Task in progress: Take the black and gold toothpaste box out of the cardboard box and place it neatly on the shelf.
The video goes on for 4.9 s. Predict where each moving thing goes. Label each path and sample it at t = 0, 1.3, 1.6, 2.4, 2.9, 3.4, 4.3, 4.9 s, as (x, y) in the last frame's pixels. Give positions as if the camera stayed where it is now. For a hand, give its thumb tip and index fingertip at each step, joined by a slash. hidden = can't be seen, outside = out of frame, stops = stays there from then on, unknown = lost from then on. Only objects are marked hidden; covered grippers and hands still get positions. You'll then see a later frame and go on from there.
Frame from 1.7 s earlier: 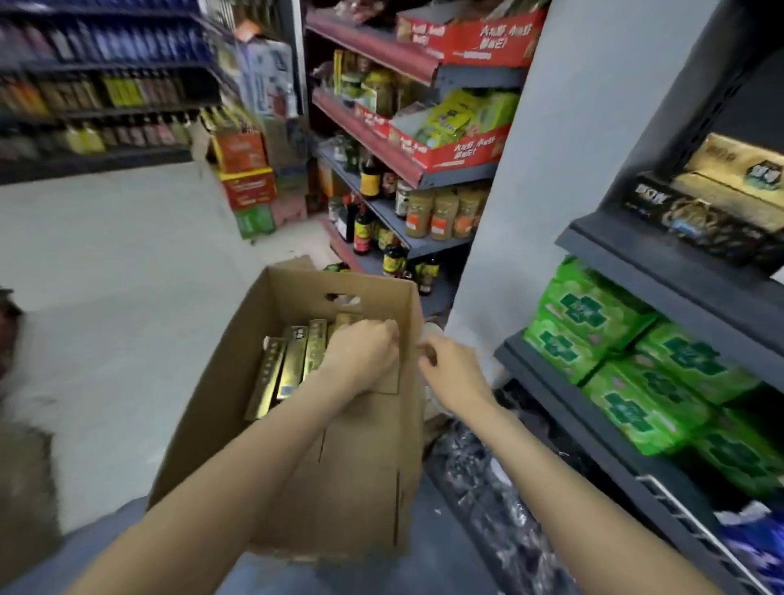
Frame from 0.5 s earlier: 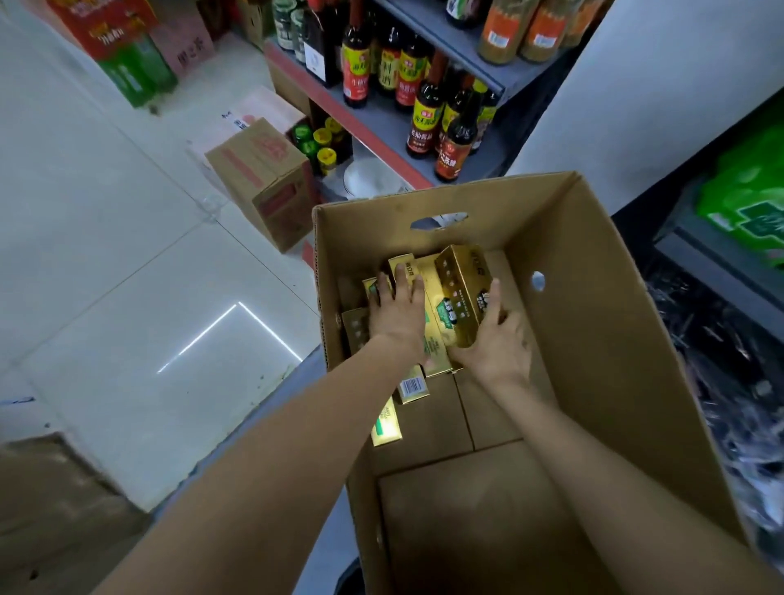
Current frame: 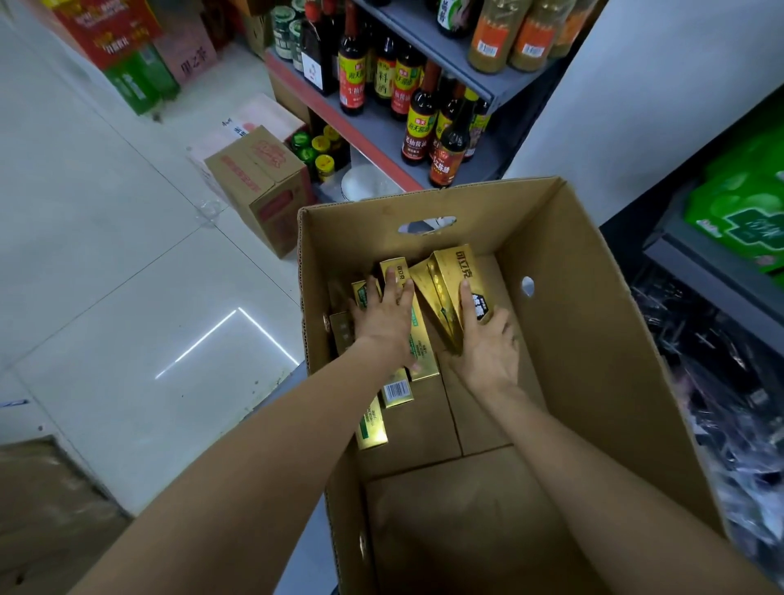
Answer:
black and gold toothpaste box: (435, 301) outside outside outside outside outside hidden hidden
black and gold toothpaste box: (463, 288) hidden outside outside outside outside hidden hidden
left hand: (417, 364)/(407, 274) outside outside outside outside outside (422, 353)/(414, 328) (388, 333)/(360, 315)
right hand: (451, 356)/(473, 278) outside outside outside outside outside (486, 364)/(474, 341) (382, 390)/(417, 315)

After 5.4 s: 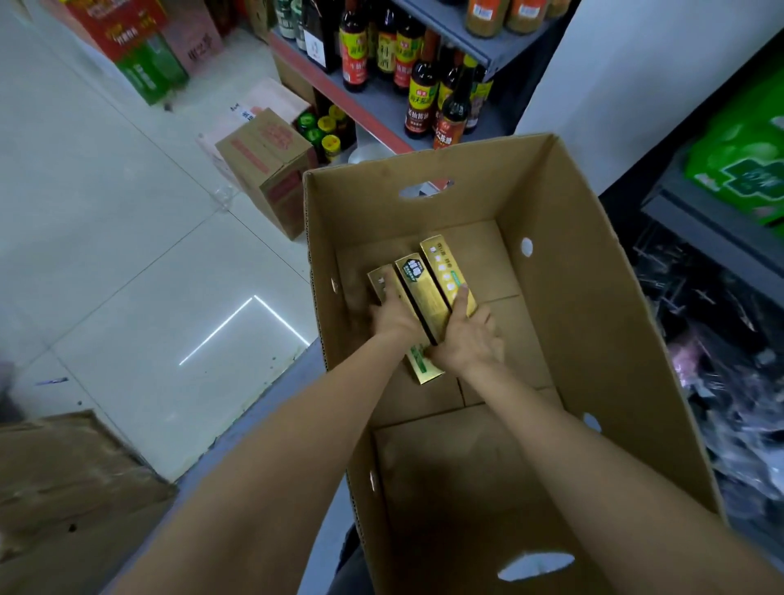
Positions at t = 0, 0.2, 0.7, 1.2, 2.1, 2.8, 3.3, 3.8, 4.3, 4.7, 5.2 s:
black and gold toothpaste box: (403, 324) (415, 323) (461, 312) outside outside outside outside stops
black and gold toothpaste box: (423, 298) (436, 295) (512, 280) outside hidden hidden hidden hidden outside outside outside
black and gold toothpaste box: (448, 278) (460, 277) (551, 268) outside hidden outside outside outside outside outside outside
left hand: (423, 315)/(387, 271) (435, 314)/(387, 271) (509, 266)/(477, 273) unknown
right hand: (423, 345)/(469, 282) (433, 343)/(481, 285) (500, 321)/(524, 270) outside outside outside outside unknown

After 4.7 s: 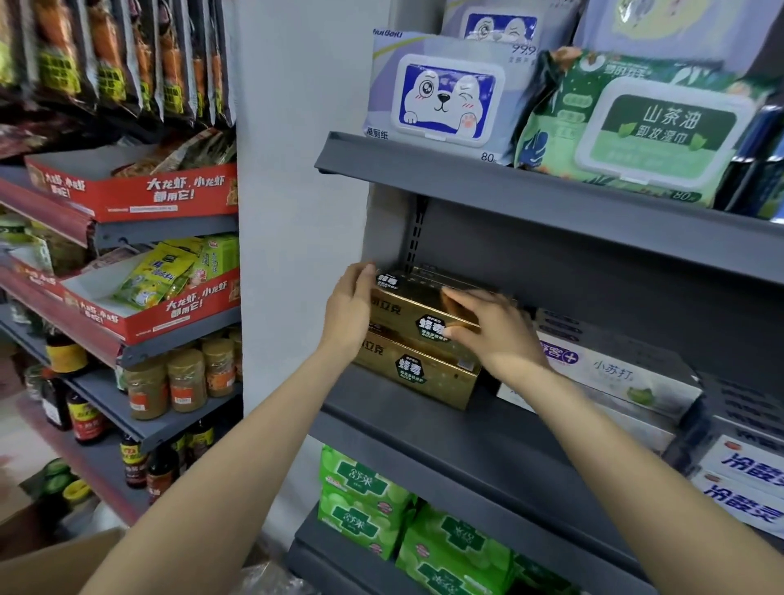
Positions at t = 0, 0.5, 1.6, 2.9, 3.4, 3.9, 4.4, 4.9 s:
black and gold toothpaste box: (428, 308) (440, 295) stops
left hand: (367, 267)/(374, 259) (423, 341)/(404, 284) (452, 360)/(459, 286) (441, 289)/(432, 273) (417, 270)/(409, 256) (387, 276)/(388, 293) (389, 272)/(396, 289) (379, 263)/(385, 295)
right hand: (443, 324)/(443, 278) (440, 362)/(487, 298) (486, 300)/(481, 316) (466, 289)/(477, 301) (480, 284)/(489, 288) (435, 318)/(476, 312) (450, 316)/(474, 307) (430, 346)/(466, 326)

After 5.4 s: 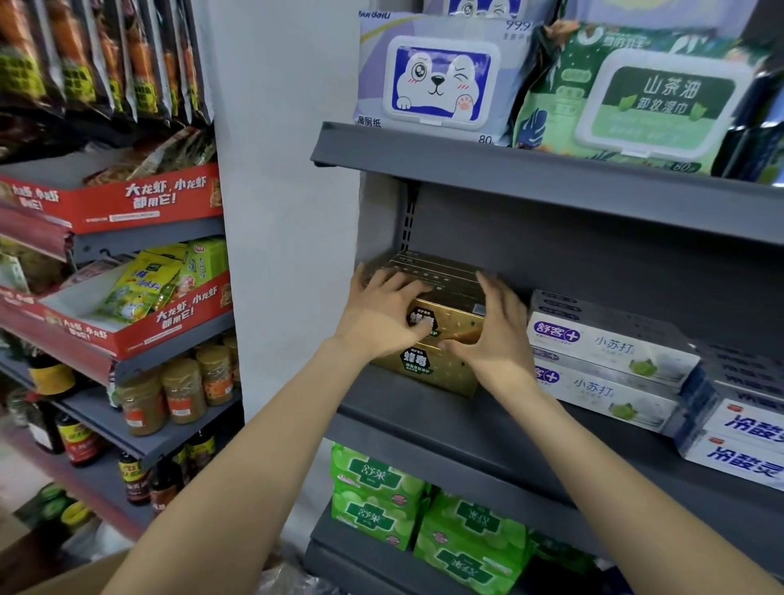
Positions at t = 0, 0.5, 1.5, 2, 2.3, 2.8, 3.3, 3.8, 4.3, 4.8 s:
stack of white and purple toothpaste boxes: (608, 362) (604, 362) (587, 356) (567, 353) (563, 352) (553, 351) (557, 349) (555, 350) (559, 349) (565, 350)
left hand: (429, 315)/(430, 281) (493, 331)/(499, 289) (546, 365)/(562, 306) (568, 385)/(579, 307) (579, 388)/(578, 308) (626, 322)/(618, 306) (619, 320)/(607, 306) (621, 321)/(605, 304) (620, 323)/(604, 307) (632, 369)/(612, 308)
right hand: (438, 338)/(480, 270) (530, 351)/(562, 301) (601, 391)/(622, 315) (622, 380)/(637, 310) (617, 369)/(623, 313) (669, 352)/(640, 320) (662, 357)/(652, 365) (657, 355)/(652, 362) (648, 366)/(676, 380) (658, 368)/(679, 383)

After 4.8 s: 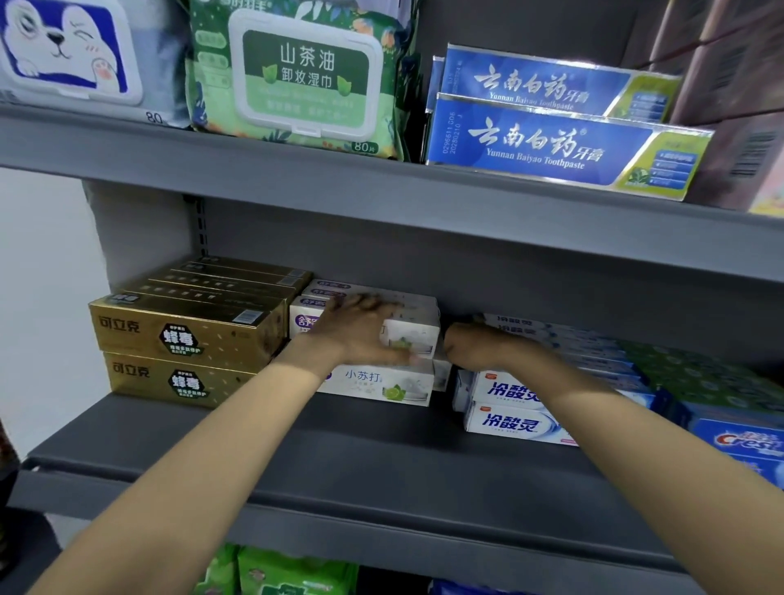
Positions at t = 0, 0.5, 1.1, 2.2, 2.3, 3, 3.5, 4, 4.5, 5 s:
stack of white and blue toothpaste boxes: (551, 390) (551, 390) (551, 390) (551, 390) (551, 390) (551, 390) (569, 396) (567, 391) (546, 396) (539, 395)
left hand: (414, 354)/(403, 296) (395, 368)/(389, 290) (388, 374)/(388, 292) (334, 370)/(351, 292) (334, 370)/(352, 293) (446, 345)/(454, 323) (512, 415)/(494, 337) (518, 421)/(526, 338) (526, 420)/(507, 332) (533, 421)/(516, 335)
right hand: (443, 349)/(454, 361) (436, 279)/(437, 292) (420, 310)/(417, 319) (382, 373)/(402, 297) (380, 374)/(400, 298) (501, 355)/(486, 331) (580, 432)/(583, 346) (580, 428)/(578, 346) (568, 369)/(578, 343) (580, 364)/(580, 361)

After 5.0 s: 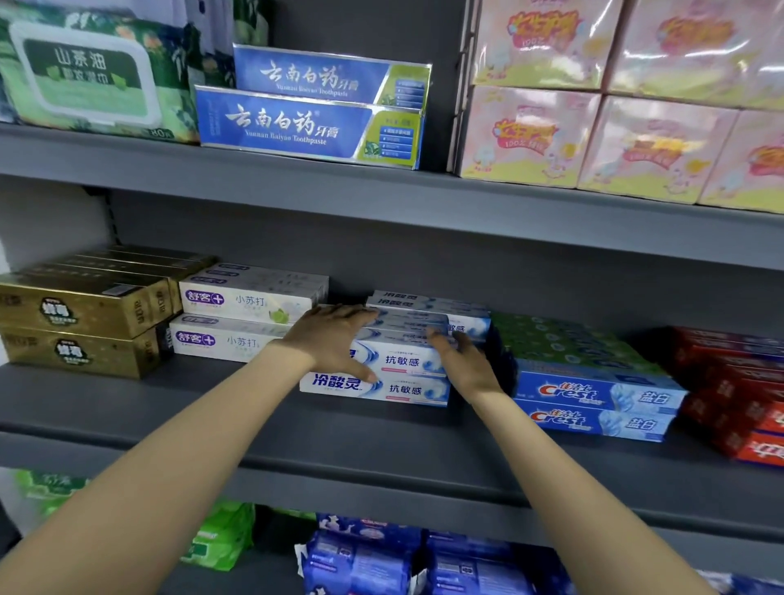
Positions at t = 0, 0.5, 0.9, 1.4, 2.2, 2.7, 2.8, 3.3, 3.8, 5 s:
stack of white and blue toothpaste boxes: (386, 356) (383, 354) (379, 354) (378, 353) (378, 353) (378, 352) (380, 353) (377, 352) stops
left hand: (378, 378)/(378, 305) (402, 318)/(392, 301) (403, 317)/(400, 293) (403, 319)/(394, 296) (403, 318)/(395, 295) (398, 311)/(388, 308) (377, 295)/(375, 295) (314, 312)/(316, 310) (339, 355)/(320, 307) (312, 355)/(304, 350)
right hand: (429, 328)/(448, 329) (443, 312)/(470, 300) (453, 310)/(452, 314) (454, 307)/(442, 300) (465, 324)/(453, 324) (421, 298)/(420, 317) (422, 316)/(420, 326) (428, 321)/(417, 336) (386, 363)/(423, 318) (400, 376)/(449, 326)

